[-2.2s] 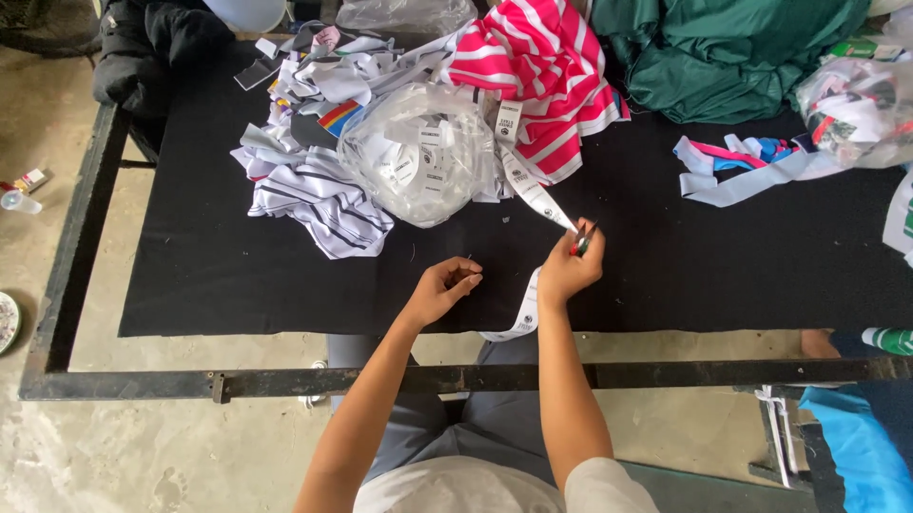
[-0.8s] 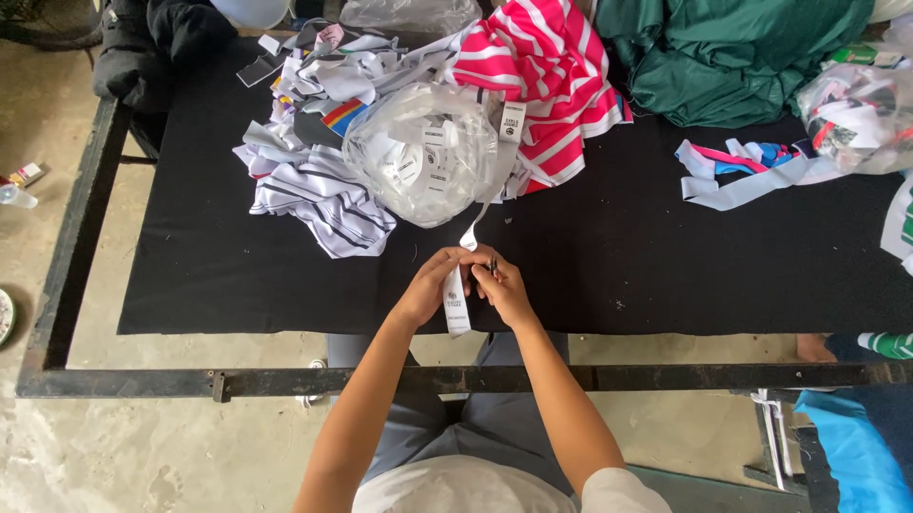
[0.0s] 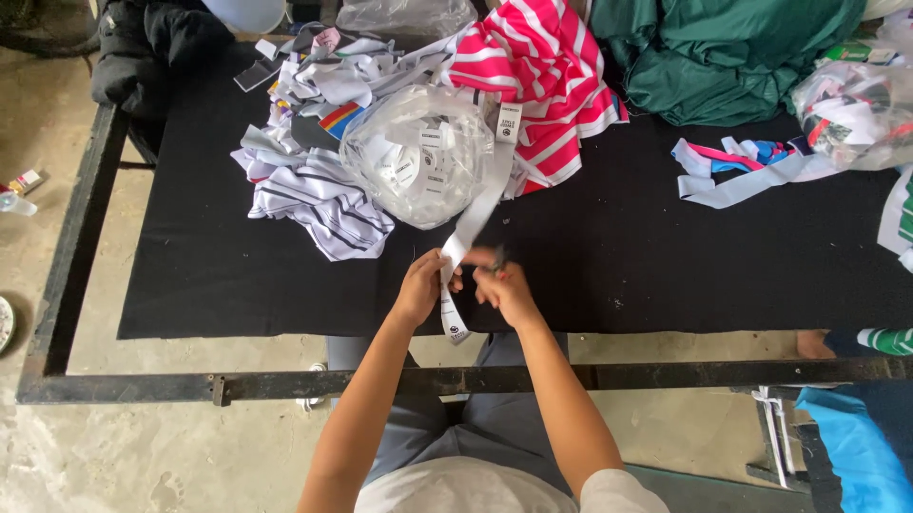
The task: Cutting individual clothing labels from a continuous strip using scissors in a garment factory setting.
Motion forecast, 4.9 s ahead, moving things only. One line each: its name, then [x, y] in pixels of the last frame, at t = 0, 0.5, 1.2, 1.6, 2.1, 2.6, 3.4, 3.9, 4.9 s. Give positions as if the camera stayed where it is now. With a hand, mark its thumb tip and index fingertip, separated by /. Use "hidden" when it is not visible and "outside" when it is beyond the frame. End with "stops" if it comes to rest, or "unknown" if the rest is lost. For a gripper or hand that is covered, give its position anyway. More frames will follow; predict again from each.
white printed label strip: [468, 228] [493, 247] [498, 242] [492, 234] [529, 244] [514, 236] [522, 225] [531, 244] [531, 231]
small thread snips: [499, 262] [545, 250] [546, 252] [485, 274] [600, 263] [586, 240] [501, 263] [550, 253] [536, 250]
clear plastic bag of white labels: [417, 155] [417, 155] [417, 155] [417, 155] [417, 155] [417, 155] [417, 155] [417, 155] [413, 107]
left hand: [448, 259]/[455, 265] [467, 274]/[472, 283] [458, 265]/[465, 274] [460, 265]/[465, 276] [447, 259]/[455, 257] [417, 242]/[421, 240] [440, 271]/[443, 277] [446, 233]/[467, 226] [407, 140]/[437, 112]
right hand: [474, 274]/[466, 260] [518, 245]/[505, 244] [526, 242]/[520, 223] [471, 265]/[458, 245] [593, 245]/[589, 225] [571, 234]/[584, 216] [479, 270]/[482, 236] [528, 242]/[514, 234] [519, 239]/[499, 233]

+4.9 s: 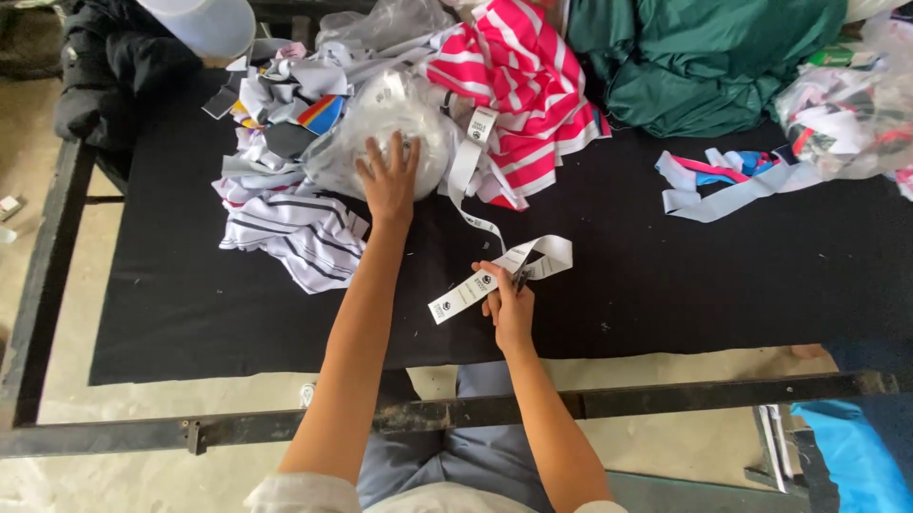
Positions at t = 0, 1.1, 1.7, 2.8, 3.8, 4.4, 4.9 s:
white printed label strip: [514, 259] [507, 272] stops
small thread snips: [519, 279] [515, 283] [512, 282] [505, 286] stops
clear plastic bag of white labels: [388, 135] [401, 166] [402, 153] [393, 166] [397, 157] [390, 159] [400, 165]
left hand: [385, 166]/[413, 138] [426, 226]/[438, 198] [433, 166]/[422, 151] [401, 198]/[381, 191] [339, 167]/[339, 170] [412, 173]/[396, 127] [483, 211]/[470, 203]
right hand: [502, 269]/[481, 262] [496, 273]/[478, 271] [494, 272]/[476, 269] [486, 276]/[472, 275] [482, 278]/[468, 277] [482, 278]/[465, 283] [483, 278]/[473, 271]

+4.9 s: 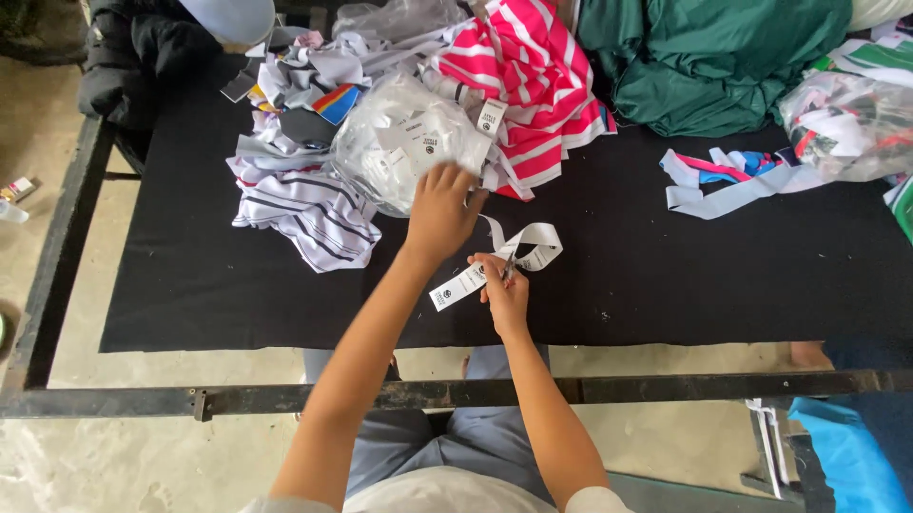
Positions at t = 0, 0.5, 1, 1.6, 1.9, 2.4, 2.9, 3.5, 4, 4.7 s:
small thread snips: [506, 269] [527, 266] [530, 266] [526, 264] [511, 278] [528, 268] [523, 270] [522, 267] [523, 269] [532, 269]
clear plastic bag of white labels: [408, 145] [399, 155] [393, 153] [414, 148] [405, 161] [405, 161] [394, 160] [422, 151] [418, 155] [416, 158]
left hand: [487, 194]/[475, 186] [448, 262]/[439, 272] [373, 196]/[374, 198] [466, 194]/[468, 181] [486, 290]/[478, 250] [439, 262]/[438, 266] [415, 238]/[383, 197] [471, 208]/[456, 159] [489, 266]/[484, 234] [465, 240]/[470, 227]
right hand: [485, 261]/[476, 254] [509, 258]/[501, 233] [513, 254]/[501, 239] [510, 256]/[494, 242] [499, 266]/[474, 249] [517, 258]/[496, 239] [509, 260]/[488, 244] [509, 260]/[486, 246] [513, 259]/[488, 242] [524, 254]/[507, 241]

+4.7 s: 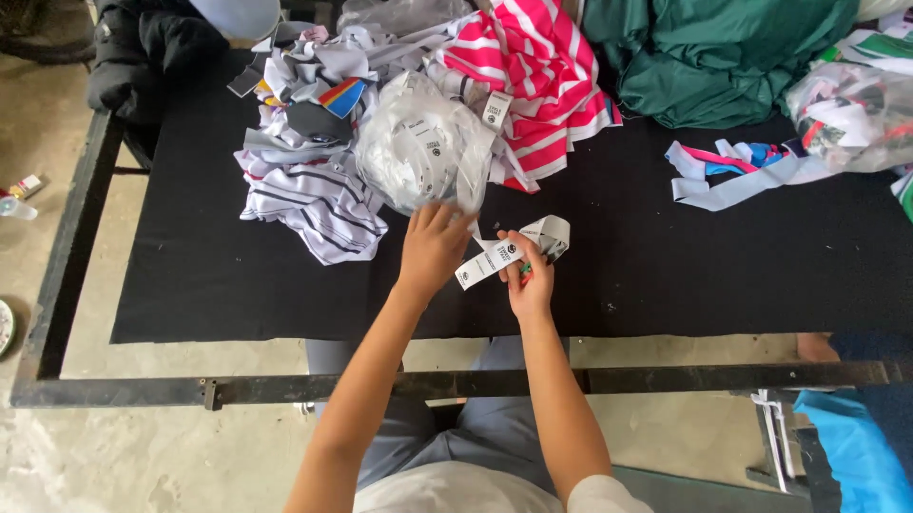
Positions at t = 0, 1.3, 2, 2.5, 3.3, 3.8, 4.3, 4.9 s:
white printed label strip: [516, 242] [498, 244] [497, 242] [493, 237] [509, 247] [492, 234] stops
small thread snips: [536, 258] [543, 261] [575, 261] [591, 262] [597, 265] [595, 261] [517, 269] [486, 281]
left hand: [469, 228]/[474, 215] [452, 265]/[439, 239] [431, 250]/[433, 260] [404, 238]/[415, 240] [412, 260]/[415, 265] [405, 240]/[405, 224] [414, 240]/[416, 237] [449, 265]/[440, 251]
right hand: [529, 243]/[511, 230] [532, 257]/[505, 236] [562, 248]/[552, 221] [569, 246]/[575, 222] [575, 259]/[587, 225] [564, 250]/[585, 220] [497, 257]/[529, 229] [471, 274]/[470, 244]

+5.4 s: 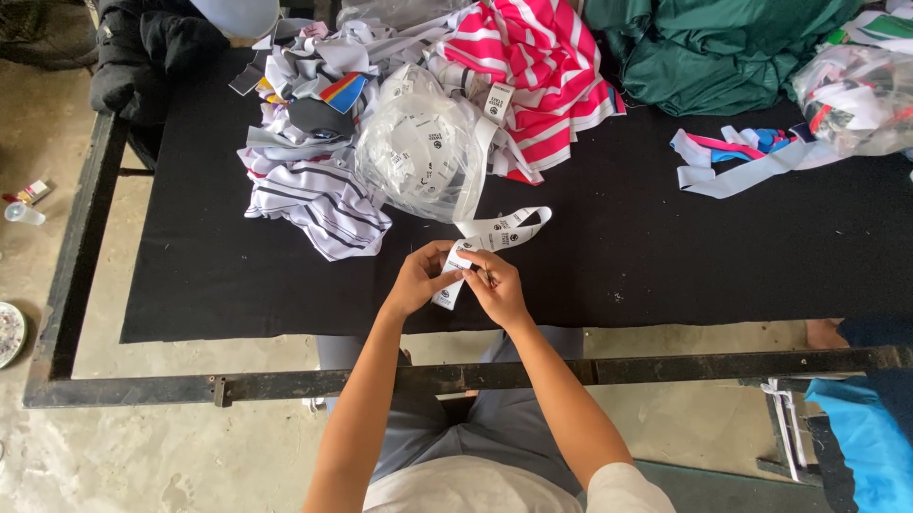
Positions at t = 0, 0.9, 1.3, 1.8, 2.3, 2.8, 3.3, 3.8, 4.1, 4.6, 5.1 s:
small thread snips: [484, 274] [506, 262] [499, 262] [482, 260] [472, 266] stops
left hand: [464, 275]/[462, 249] [465, 275]/[464, 234] [463, 276]/[467, 256] [448, 260]/[443, 237] [455, 269]/[452, 244] [462, 278]/[463, 250] stops
right hand: [465, 271]/[457, 252] [479, 262]/[473, 241] [477, 263]/[474, 245] [479, 261]/[475, 253] [472, 268]/[477, 274] [472, 273]/[480, 281] stops

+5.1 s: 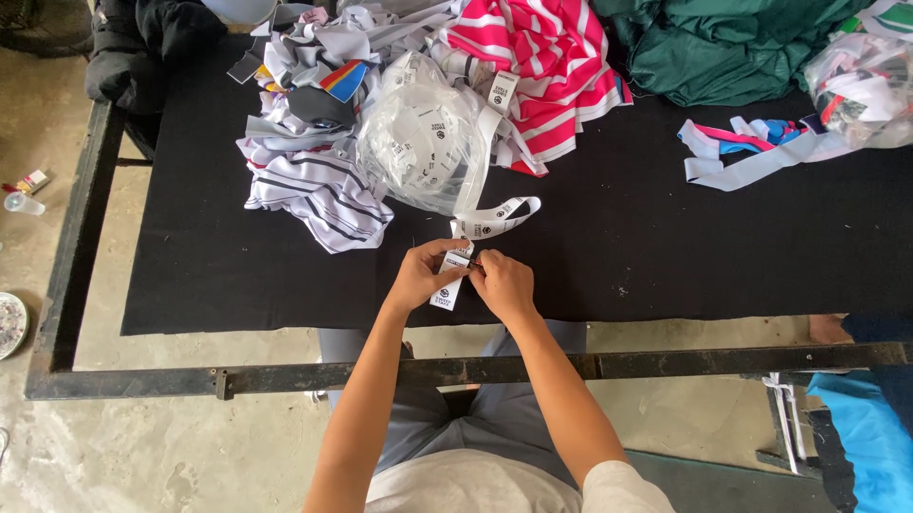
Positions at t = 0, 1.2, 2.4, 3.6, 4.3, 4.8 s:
white printed label strip: [481, 222] [482, 213] [496, 204] [437, 287] [452, 259] [439, 238]
small thread snips: [474, 261] [496, 249] [527, 229] [476, 315] [524, 250] [543, 233]
left hand: [464, 274]/[467, 244] [471, 283]/[475, 257] [446, 149]/[449, 135] [410, 224]/[426, 219] [450, 250]/[458, 243] [388, 219]/[397, 223]
right hand: [476, 269]/[484, 276] [475, 259]/[475, 222] [509, 236]/[506, 222] [472, 345]/[482, 342] [516, 267]/[491, 263] [513, 251]/[516, 230]

